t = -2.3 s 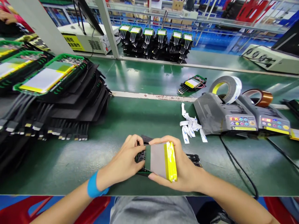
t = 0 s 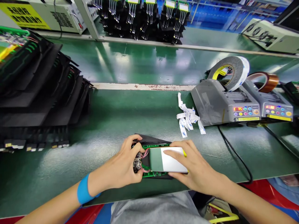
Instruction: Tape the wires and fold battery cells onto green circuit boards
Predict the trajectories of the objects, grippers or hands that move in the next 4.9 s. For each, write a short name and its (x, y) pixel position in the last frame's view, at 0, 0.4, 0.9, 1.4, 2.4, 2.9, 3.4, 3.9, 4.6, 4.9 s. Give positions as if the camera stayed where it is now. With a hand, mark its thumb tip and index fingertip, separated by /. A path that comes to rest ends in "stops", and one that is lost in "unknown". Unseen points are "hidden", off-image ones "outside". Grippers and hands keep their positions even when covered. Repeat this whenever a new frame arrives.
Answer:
silver battery cell with yellow edges: (167, 159) (163, 161) (161, 161) (162, 161) (161, 162) (158, 162) stops
left hand: (138, 169)/(142, 155) (138, 168)/(142, 155) (142, 168)/(146, 144) (142, 163)/(147, 144) (141, 153)/(148, 139) (138, 148)/(142, 135) (134, 147)/(128, 133) (143, 147)/(143, 146) (140, 153)/(146, 151) (142, 161)/(145, 152)
right hand: (174, 171)/(166, 155) (165, 174)/(160, 156) (163, 174)/(158, 157) (165, 173)/(160, 156) (165, 175)/(160, 157) (161, 173)/(156, 156) (159, 177)/(153, 151) (146, 144)/(138, 143) (155, 146)/(151, 148) (157, 153)/(152, 150)

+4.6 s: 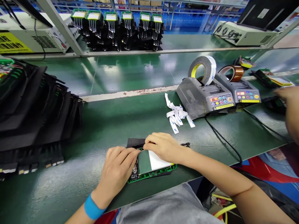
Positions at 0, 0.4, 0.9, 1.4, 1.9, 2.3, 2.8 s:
piece of amber tape: hidden hidden (243, 107) (195, 130) (143, 155) (142, 155) (144, 154)
left hand: (135, 155)/(139, 152) (137, 162)/(139, 153) unknown
right hand: (148, 146)/(145, 148) (150, 152)/(147, 150) (243, 108)/(233, 110) (212, 120)/(212, 123) (145, 153)/(146, 147) (145, 155)/(143, 151) (144, 154)/(145, 150)

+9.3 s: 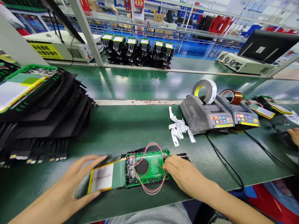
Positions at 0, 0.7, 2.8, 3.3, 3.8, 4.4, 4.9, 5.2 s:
silver battery cell with yellow edges: (107, 177) (107, 171) stops
strip of white-backed adhesive tape: hidden hidden hidden (218, 135) (201, 149) (170, 174) (156, 173) (156, 173)
left hand: (105, 183)/(112, 158) (136, 176)/(146, 181) unknown
right hand: (168, 169)/(164, 173) (172, 171)/(166, 173) (228, 125)/(229, 117) (225, 133)/(218, 136) (229, 124)/(238, 112) (170, 178)/(173, 172) (155, 175)/(156, 167) (154, 177)/(154, 162)

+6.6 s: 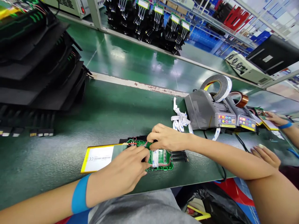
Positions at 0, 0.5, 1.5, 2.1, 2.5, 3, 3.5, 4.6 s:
left hand: (145, 170)/(147, 174) (146, 170)/(149, 170) (151, 143)/(162, 140) (147, 139)/(143, 142) (157, 142)/(162, 129) (139, 145)/(151, 143) (147, 148)/(154, 146) (143, 144)/(154, 144)
right hand: (152, 148)/(154, 150) (162, 156)/(161, 155) (168, 150)/(166, 154) (168, 150)/(167, 152) (167, 152)/(166, 139) (169, 146)/(164, 140) (169, 145)/(164, 142) (163, 156)/(159, 145)

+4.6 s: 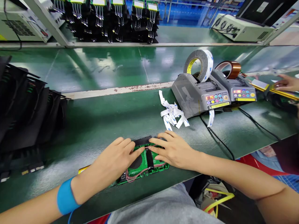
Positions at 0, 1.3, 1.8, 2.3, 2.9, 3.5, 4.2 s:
green circuit board housing with cables: (144, 162) (141, 164) (137, 165) (124, 176) (136, 170) (137, 168) (137, 166)
silver battery cell with yellow edges: (93, 173) hidden hidden (125, 183) (148, 170) (153, 163) (149, 157)
left hand: (131, 153)/(144, 148) (118, 173)/(118, 146) unknown
right hand: (155, 159)/(150, 149) (150, 155)/(148, 151) (138, 171)/(131, 155) (121, 200)/(121, 155) (151, 189)/(160, 150) (157, 177)/(164, 146) (151, 171)/(156, 140)

